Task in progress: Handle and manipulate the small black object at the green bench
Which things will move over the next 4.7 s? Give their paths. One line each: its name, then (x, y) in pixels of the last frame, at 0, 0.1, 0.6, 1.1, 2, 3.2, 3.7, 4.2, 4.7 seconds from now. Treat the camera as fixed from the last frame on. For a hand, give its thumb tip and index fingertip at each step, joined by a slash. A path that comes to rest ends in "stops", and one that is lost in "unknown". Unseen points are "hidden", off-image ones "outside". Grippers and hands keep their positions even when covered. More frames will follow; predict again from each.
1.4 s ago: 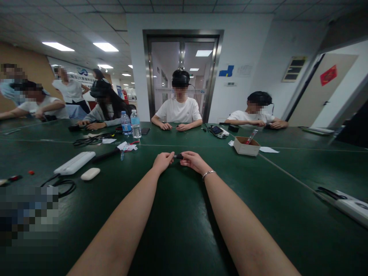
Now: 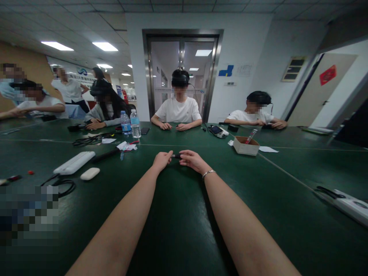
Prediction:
left hand: (173, 151)/(170, 161) (173, 151)/(171, 160) (175, 152)/(174, 157) (178, 154)/(175, 156) (174, 152)/(172, 163) (176, 154)/(176, 154) stops

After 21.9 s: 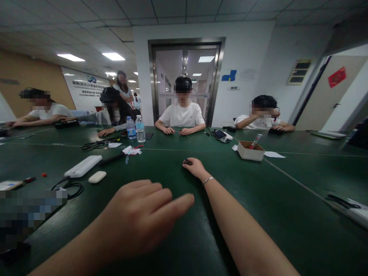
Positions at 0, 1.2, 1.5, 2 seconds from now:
left hand: (164, 215)/(183, 206) (182, 161)/(184, 159) (182, 162)/(182, 160) (183, 161)/(182, 162)

